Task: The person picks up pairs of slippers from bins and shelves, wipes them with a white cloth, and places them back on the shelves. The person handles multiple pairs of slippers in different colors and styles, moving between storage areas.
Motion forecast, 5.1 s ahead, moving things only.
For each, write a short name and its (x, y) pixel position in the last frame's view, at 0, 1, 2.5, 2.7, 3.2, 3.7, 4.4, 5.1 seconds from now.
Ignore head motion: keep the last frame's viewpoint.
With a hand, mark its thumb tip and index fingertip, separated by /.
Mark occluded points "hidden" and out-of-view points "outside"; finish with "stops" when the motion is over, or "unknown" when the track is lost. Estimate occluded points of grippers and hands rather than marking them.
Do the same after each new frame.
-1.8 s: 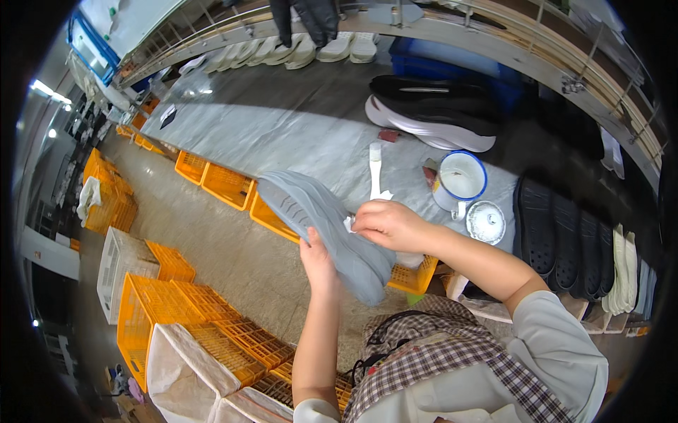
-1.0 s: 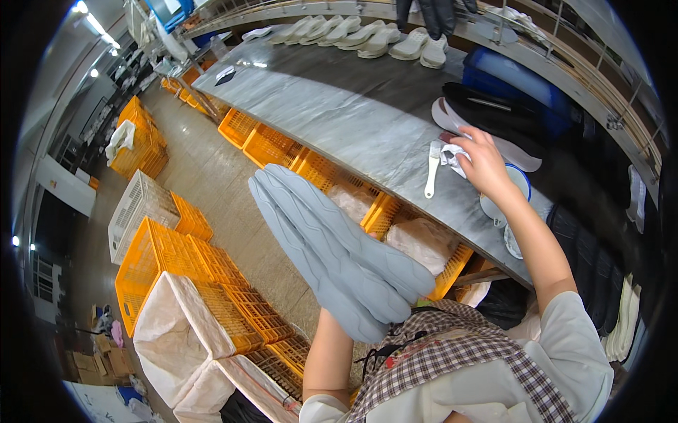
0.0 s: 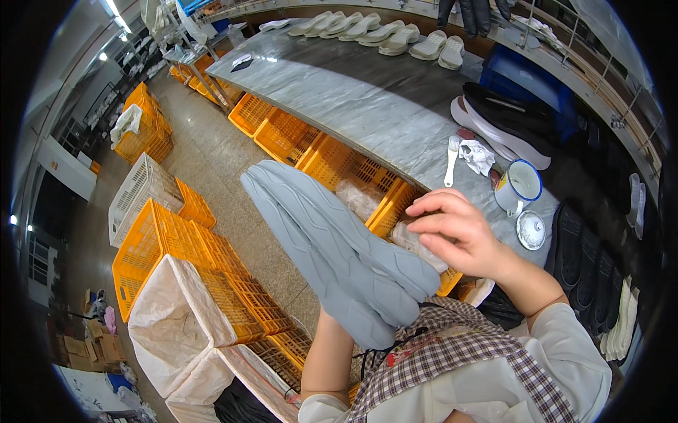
stack of light gray slipper soles: (343, 244) (347, 249) (356, 253) (359, 255) (360, 255) (363, 256) (368, 252) (380, 281)
single light gray slipper sole: (311, 264) (319, 267) (327, 271) (331, 272) (330, 271) (333, 272) (336, 270) (374, 241)
left hand: (337, 241)/(350, 228) (351, 255)/(365, 237) (360, 250)/(368, 230) (351, 244)/(362, 224) (354, 245)/(356, 224) (353, 250)/(372, 226) (348, 250)/(364, 224) (356, 243)/(359, 226)
right hand: (424, 243)/(413, 229) (406, 307)/(397, 262) (411, 311)/(404, 273) (412, 313)/(406, 276) (417, 312)/(409, 276) (417, 314)/(412, 279) (424, 312)/(406, 242) (429, 256)/(410, 235)

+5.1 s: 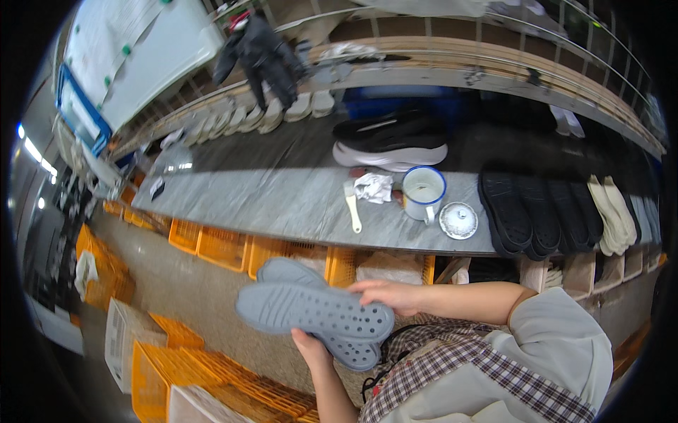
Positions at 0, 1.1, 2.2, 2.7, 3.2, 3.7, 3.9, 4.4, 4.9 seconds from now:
stack of light gray slipper soles: (337, 341) (324, 351) (340, 347) (357, 329) (317, 315) (335, 313) (337, 313) (504, 278) (631, 279)
single light gray slipper sole: (315, 311) (301, 322) (309, 307) (336, 289) (388, 217) (386, 213) (386, 213) hidden hidden
thin red pen: hidden hidden (380, 303) (418, 292) (431, 296) (442, 300) (445, 335) hidden hidden
left hand: (297, 321)/(298, 304) (287, 337)/(281, 322) (321, 322)/(299, 310) (330, 306)/(320, 295) (315, 319)/(306, 311) (328, 318)/(297, 307) (328, 319)/(297, 305) (509, 293)/(483, 272) (632, 268)/(636, 272)
right hand: (360, 305)/(339, 293) (389, 353)/(393, 352) (350, 298)/(353, 297) (395, 308)/(399, 291) (406, 246)/(419, 242) (432, 310)/(437, 318) (451, 346)/(458, 340) (473, 358)/(472, 355) (557, 356)/(552, 354)

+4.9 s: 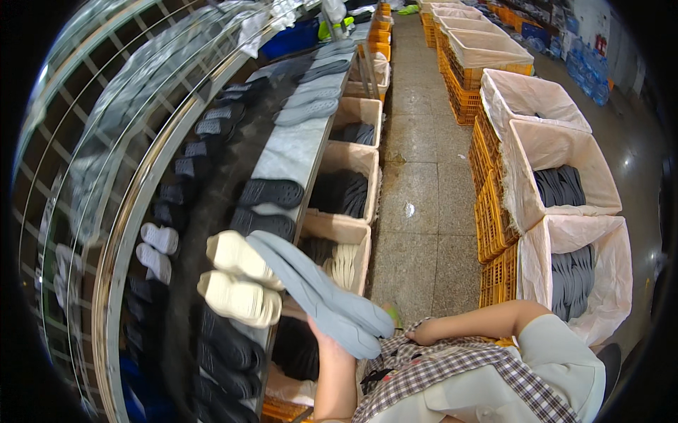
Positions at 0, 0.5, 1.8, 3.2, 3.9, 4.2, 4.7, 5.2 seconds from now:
stack of light gray slipper soles: (321, 294) (359, 110) hidden (536, 118) (508, 127) (509, 129) (516, 134) hidden
left hand: (302, 295)/(315, 272) (347, 112)/(357, 106) (355, 43)/(361, 50) (512, 134)/(520, 134) (496, 87)/(500, 86) (477, 81)/(479, 79) (440, 89)/(437, 85) (428, 138)/(417, 139)
right hand: (413, 343)/(411, 337) (447, 203)/(444, 196) (434, 93)/(433, 95) (532, 125)/(547, 126) (494, 133)/(512, 136) (498, 135)/(517, 141) (525, 121)/(529, 127) (412, 63)/(410, 60)

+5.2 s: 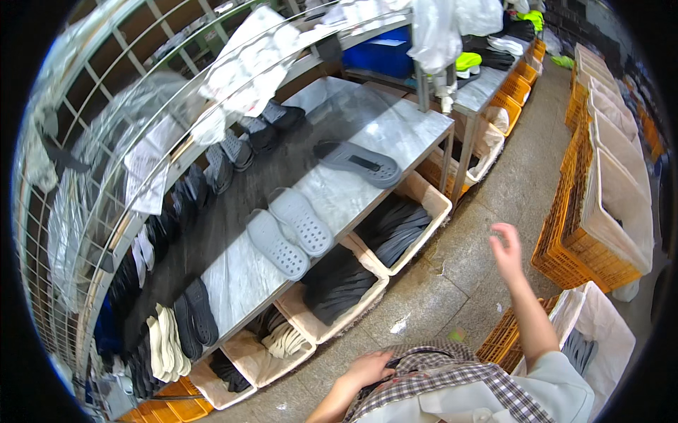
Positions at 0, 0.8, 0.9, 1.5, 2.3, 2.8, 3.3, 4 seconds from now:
stack of dark gray slipper soles: (282, 114) (302, 109) (302, 109) (312, 107) outside (391, 422) (400, 406) (385, 414)
left hand: (392, 370)/(390, 352) (397, 310)/(380, 312) (400, 309)/(383, 312) (418, 310)/(399, 316) outside outside/(363, 411) (394, 416)/(375, 395) (398, 405)/(378, 409)
right hand: (494, 241)/(496, 231) (315, 121)/(315, 117) (314, 120)/(314, 117) (338, 100)/(333, 103) (432, 362)/(383, 368) (413, 400)/(370, 401) (406, 399)/(381, 397) (425, 371)/(378, 386)

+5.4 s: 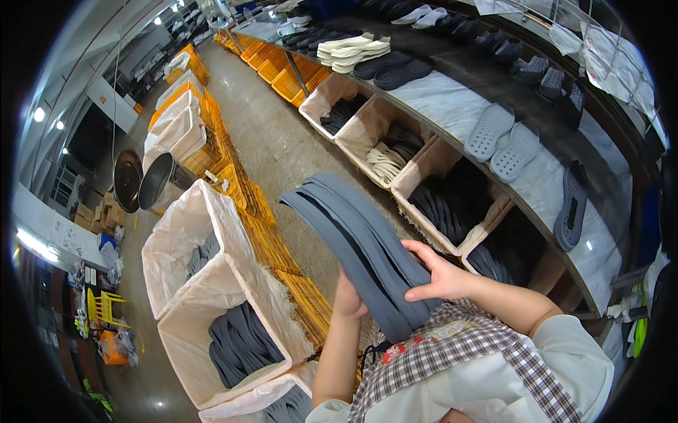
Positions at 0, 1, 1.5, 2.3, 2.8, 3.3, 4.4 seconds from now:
stack of dark gray slipper soles: (362, 254) (510, 209) (591, 200) (585, 197) stops
stack of dark gray slipper soles: (571, 105) (571, 105) (571, 105) (582, 112) (588, 116) (504, 127) (338, 237)
left hand: (353, 256)/(378, 244) (507, 221)/(485, 184) (506, 236)/(508, 226) (446, 239)/(445, 239) (424, 249)/(422, 248) (446, 203)/(432, 175) (340, 239)/(351, 223)
right hand: (405, 297)/(397, 241) (513, 236)/(529, 210) (598, 208)/(593, 207) (579, 112)/(580, 117) (587, 108)/(586, 112) (550, 183)/(533, 156) (389, 277)/(379, 222)

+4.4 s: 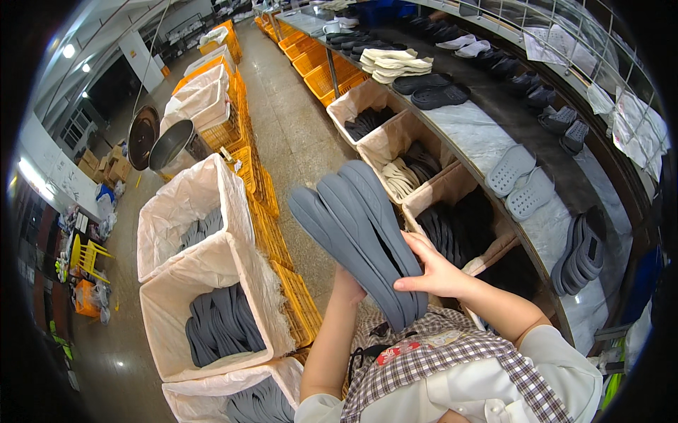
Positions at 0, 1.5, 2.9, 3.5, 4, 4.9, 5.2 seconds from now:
stack of dark gray slipper soles: (360, 239) (397, 264) (565, 230) (570, 234) stops
second stack of light gray slipper soles: (574, 136) (574, 136) (574, 136) (574, 136) (559, 130) (516, 116) (381, 84)
left hand: (355, 242)/(367, 229) (371, 258)/(389, 252) (547, 222)/(535, 233) (414, 221)/(414, 218) (395, 212)/(394, 209) (410, 154)/(415, 143) (373, 95)/(378, 97)
right hand: (398, 287)/(397, 233) (433, 297)/(418, 262) (534, 286)/(531, 280) (512, 189)/(507, 185) (571, 163)/(573, 166) (533, 152)/(532, 146) (397, 144)/(410, 114)

